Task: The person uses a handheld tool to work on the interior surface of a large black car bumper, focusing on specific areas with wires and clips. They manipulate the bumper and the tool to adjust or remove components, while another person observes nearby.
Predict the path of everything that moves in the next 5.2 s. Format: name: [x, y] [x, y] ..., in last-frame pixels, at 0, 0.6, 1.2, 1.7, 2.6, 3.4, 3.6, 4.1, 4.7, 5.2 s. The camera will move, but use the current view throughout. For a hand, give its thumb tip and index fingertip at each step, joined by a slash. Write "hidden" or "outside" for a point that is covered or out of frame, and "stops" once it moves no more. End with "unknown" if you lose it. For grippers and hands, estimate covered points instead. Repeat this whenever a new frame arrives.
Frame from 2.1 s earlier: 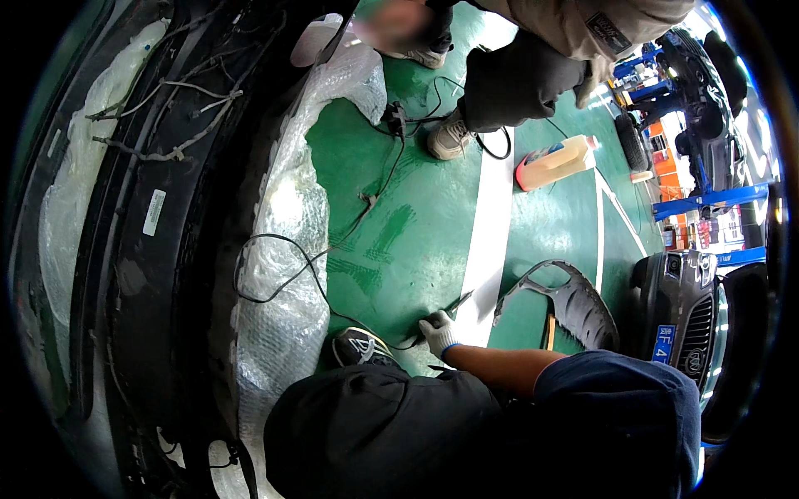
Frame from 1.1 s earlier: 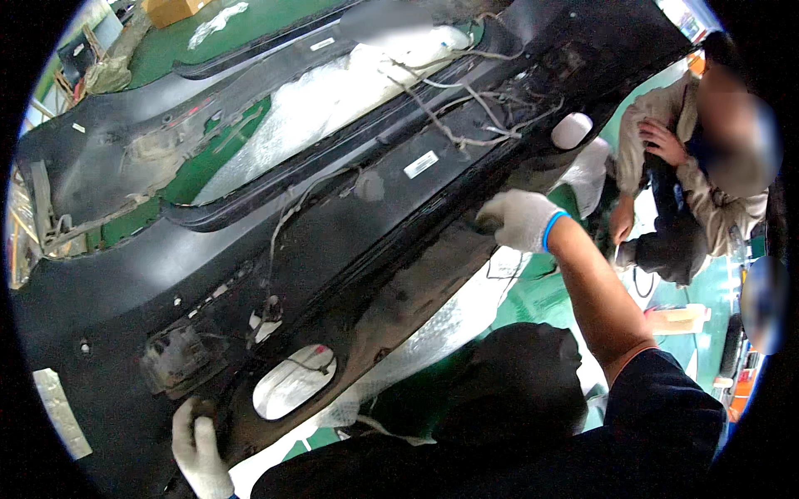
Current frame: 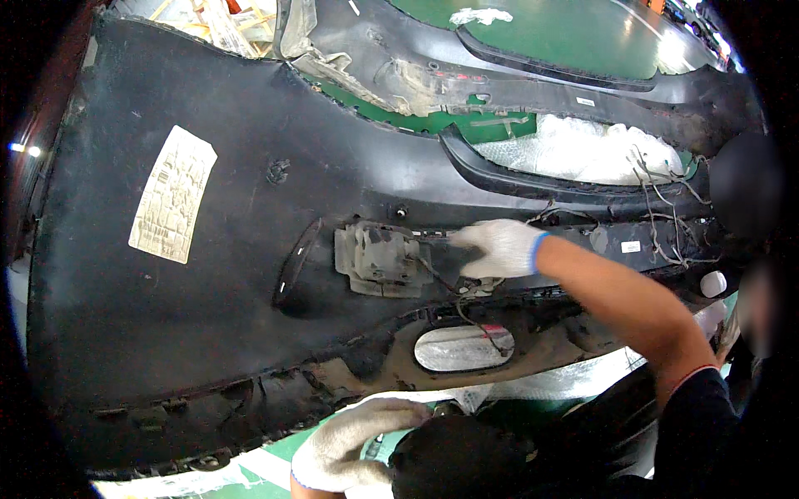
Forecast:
dusty gray sensor module with bracket: [381, 259] [403, 232] [495, 175] [551, 141] [362, 258] [378, 262] [379, 265] [380, 261] [382, 272] hidden
left hand: [392, 487]/[417, 412] [434, 423]/[435, 341] [574, 151]/[530, 83] [537, 337]/[493, 330] [543, 379]/[505, 353] [371, 297]/[370, 227] [365, 300]/[363, 227] [369, 299]/[364, 230] [374, 309]/[377, 254] [383, 304]/[368, 257]
right hand: [466, 271]/[455, 241] [401, 256]/[406, 198] [485, 194]/[445, 178] [544, 154]/[532, 141] [371, 292]/[367, 225] [464, 206]/[458, 210] [469, 217]/[467, 221] [469, 230]/[472, 231] [470, 236]/[474, 235] [454, 237]/[455, 240]

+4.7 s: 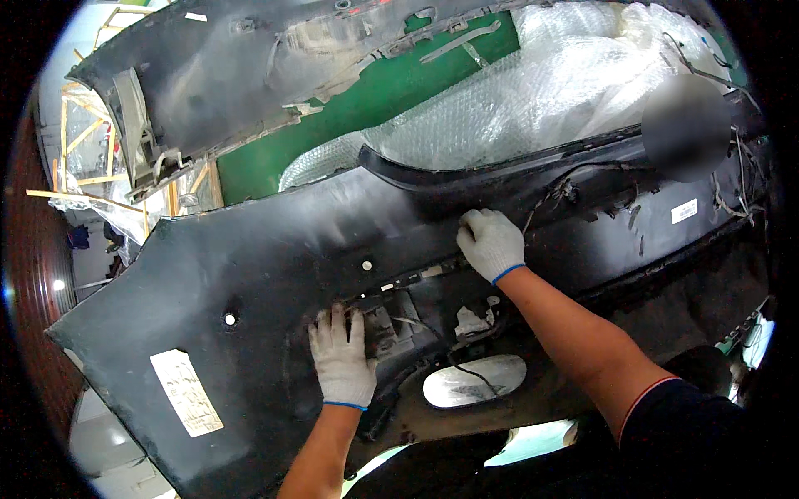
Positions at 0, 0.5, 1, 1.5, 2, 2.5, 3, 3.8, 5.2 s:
left hand: [372, 360]/[352, 311] [380, 350]/[347, 310] [378, 340]/[346, 296] [384, 343]/[350, 298] [382, 346]/[350, 304] [380, 344]/[348, 302] [385, 343]/[355, 307] [370, 331]/[341, 304] [363, 339]/[341, 314]
right hand: [462, 231]/[468, 224] [441, 241]/[446, 238] [433, 232]/[438, 222] [437, 236]/[440, 227] [455, 226]/[462, 220] [457, 225]/[464, 218] [460, 225]/[466, 219] [439, 231]/[444, 219] [434, 239]/[438, 230]

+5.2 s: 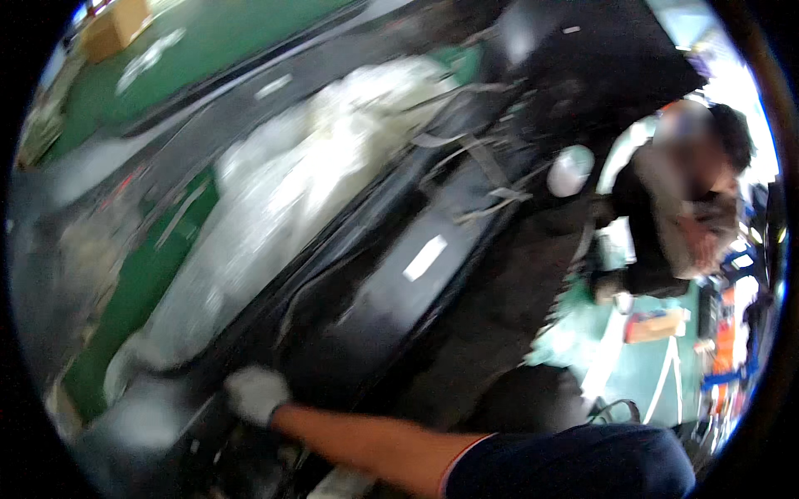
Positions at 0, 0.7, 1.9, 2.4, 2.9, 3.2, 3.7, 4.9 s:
left hand: outside/[216, 491] [263, 498]/[221, 485] [257, 497]/[204, 478] [252, 498]/[196, 467] outside/[194, 466] [255, 498]/[194, 464] [259, 496]/[200, 472] [262, 498]/[217, 484]
right hand: [236, 402]/[237, 393] [247, 384]/[251, 375] [243, 389]/[249, 383] [237, 395]/[237, 381] [235, 395]/[234, 382] [239, 394]/[239, 382] [241, 385]/[247, 377] [247, 385]/[249, 377]

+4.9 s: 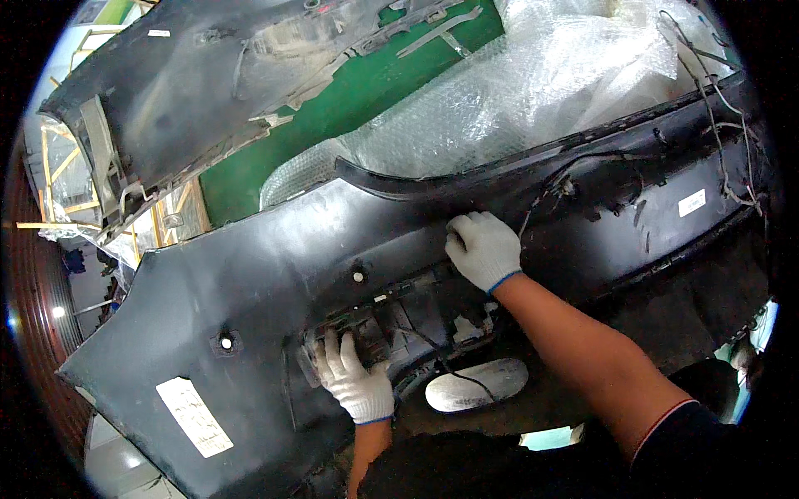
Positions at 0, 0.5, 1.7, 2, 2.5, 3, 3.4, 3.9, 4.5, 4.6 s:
dusty gray sensor module with bracket: [346, 351] [351, 352] [353, 347] [352, 348] [349, 349] [350, 348] [353, 346] [354, 340] [350, 328] [363, 317]
left hand: [381, 362]/[346, 333] [387, 367]/[342, 332] [392, 361]/[341, 323] [389, 359]/[340, 320] [390, 359]/[338, 318] [389, 359]/[337, 319] [390, 355]/[338, 317] [375, 342]/[355, 305] [390, 337]/[358, 296] [401, 335]/[361, 291]
right hand: [451, 236]/[456, 229] [457, 241]/[459, 233] [461, 240]/[463, 228] [460, 237]/[462, 228] [457, 237]/[460, 229] [456, 238]/[459, 229] [458, 236]/[461, 226] [457, 230]/[460, 219] [455, 250]/[459, 225] [460, 250]/[464, 223]

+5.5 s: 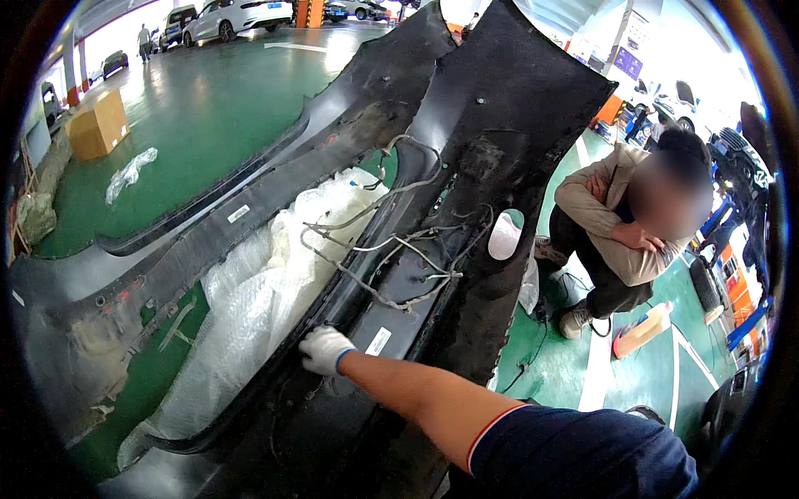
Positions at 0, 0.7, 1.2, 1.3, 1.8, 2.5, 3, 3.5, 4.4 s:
right hand: [305, 363]/[310, 352] [324, 359]/[329, 354] [325, 358]/[330, 353] [324, 358]/[329, 353] [323, 360]/[329, 355] [346, 351]/[352, 343] [345, 339]/[344, 326] stops

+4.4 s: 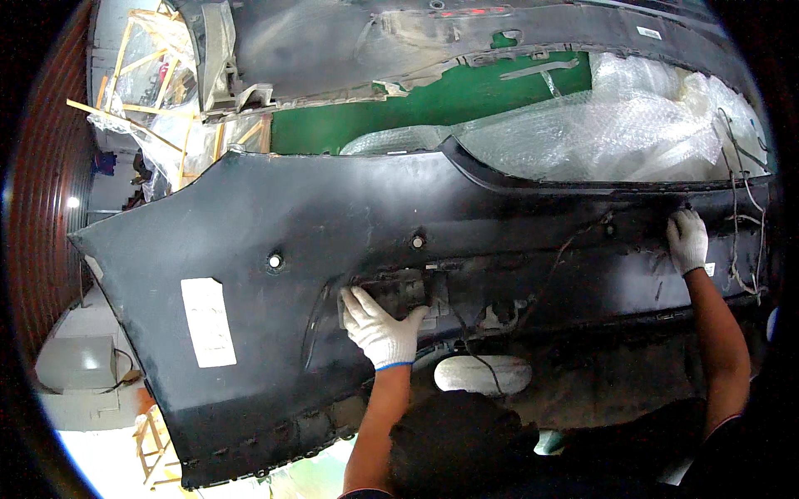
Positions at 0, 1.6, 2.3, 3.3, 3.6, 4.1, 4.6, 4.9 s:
corded soldering iron: hidden [619, 483] hidden [533, 139] [499, 226] [520, 189] [603, 132] [601, 137]
left hand: [422, 310]/[352, 288] [384, 293]/[366, 261] [407, 302]/[391, 265] [425, 295]/[427, 278] [427, 303]/[432, 277] [419, 303]/[375, 264] [420, 315]/[376, 278] [426, 317]/[381, 281]
right hand: [672, 223]/[675, 216] [672, 470]/[670, 463] [609, 470]/[615, 466] [554, 119]/[558, 130] [512, 221]/[511, 217] [555, 177]/[543, 177] [638, 120]/[620, 122] [643, 125]/[626, 125]

